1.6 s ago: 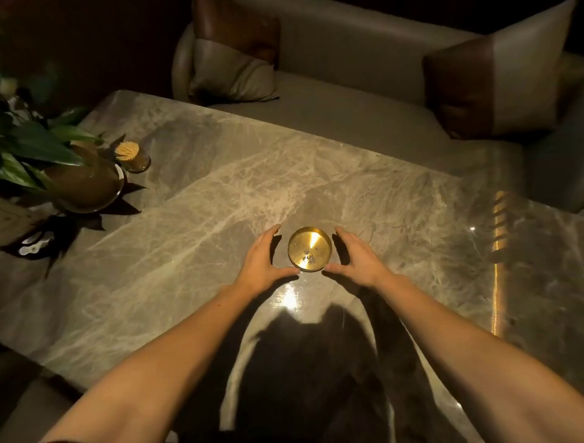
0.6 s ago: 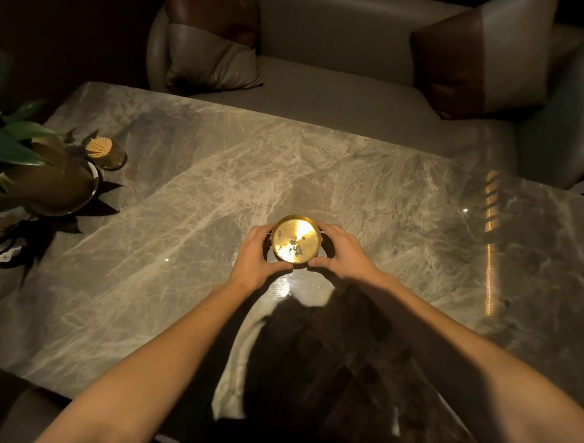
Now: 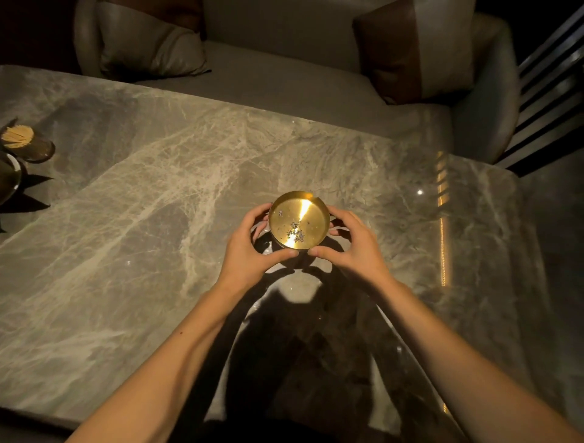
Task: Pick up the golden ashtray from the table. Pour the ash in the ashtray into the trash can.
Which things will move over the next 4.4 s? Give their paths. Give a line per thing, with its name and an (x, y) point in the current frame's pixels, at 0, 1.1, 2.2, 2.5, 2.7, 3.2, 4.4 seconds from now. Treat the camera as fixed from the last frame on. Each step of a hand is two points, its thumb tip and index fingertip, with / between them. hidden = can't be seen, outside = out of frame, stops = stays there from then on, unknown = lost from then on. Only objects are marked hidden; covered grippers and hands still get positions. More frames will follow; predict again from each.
golden ashtray: (299, 220) outside outside outside outside (567, 333) (470, 316)
left hand: (298, 255)/(274, 208) (573, 308)/(526, 242) outside/(566, 271) outside outside (569, 341)/(555, 325) (466, 312)/(453, 313)
right hand: (307, 252)/(320, 207) outside outside outside outside (576, 346)/(562, 331) (478, 318)/(474, 319)

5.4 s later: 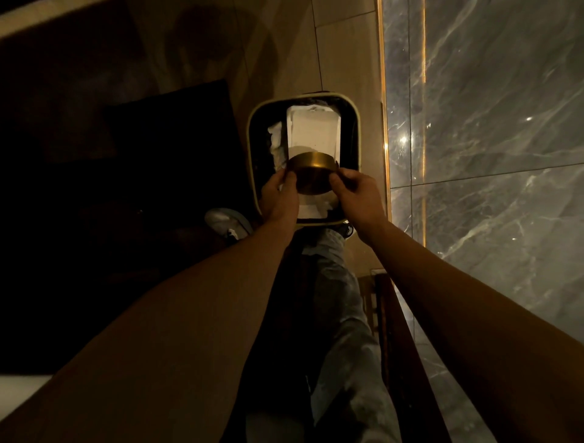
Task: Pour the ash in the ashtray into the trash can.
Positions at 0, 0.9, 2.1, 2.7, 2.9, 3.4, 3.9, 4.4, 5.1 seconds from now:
golden ashtray: (313, 173) (317, 169) (320, 169) (318, 175) (319, 173) (313, 178) (310, 175) (313, 173) (329, 164)
left hand: (291, 175)/(291, 169) (327, 200)/(291, 144) (337, 204)/(310, 144) (341, 206)/(317, 159) (342, 202)/(315, 156) (339, 207)/(311, 159) (339, 203)/(314, 156) (343, 203)/(314, 153) (348, 190)/(313, 155)
right hand: (334, 176)/(329, 173) (339, 175)/(330, 158) (333, 175)/(324, 137) (323, 187)/(313, 153) (327, 171)/(322, 135) (320, 179)/(313, 140) (320, 180)/(310, 145) (319, 183)/(312, 147) (356, 153)/(346, 144)

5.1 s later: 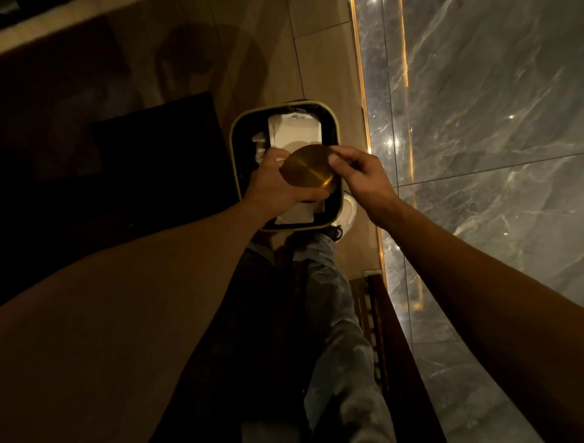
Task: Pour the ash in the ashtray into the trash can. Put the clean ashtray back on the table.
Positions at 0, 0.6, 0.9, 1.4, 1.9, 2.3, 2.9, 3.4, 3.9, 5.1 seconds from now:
golden ashtray: (309, 170) (305, 175) (324, 154) (412, 91) hidden hidden hidden hidden hidden outside
left hand: (328, 193)/(295, 161) (284, 145)/(287, 153) (301, 141)/(301, 125) (425, 257)/outside unknown
right hand: (334, 158)/(325, 150) (331, 163)/(326, 156) (360, 139)/(353, 131) outside/(521, 7) unknown

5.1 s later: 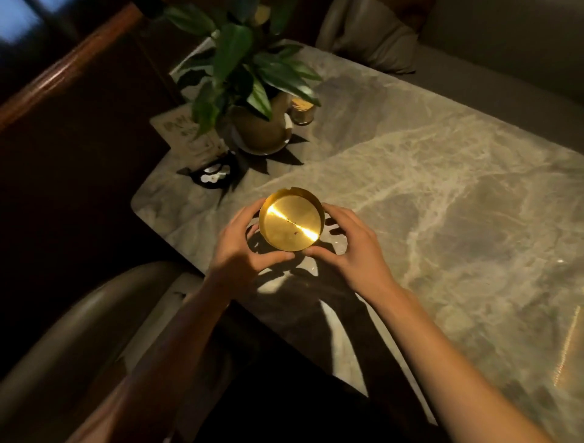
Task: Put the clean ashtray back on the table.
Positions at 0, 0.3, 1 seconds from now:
golden ashtray: (292, 219) (229, 212) (189, 210)
left hand: (294, 256)/(273, 201) (231, 243)/(209, 198) (191, 236)/(175, 200)
right hand: (303, 253)/(318, 205) (238, 239)/(251, 199) (196, 229)/(211, 199)

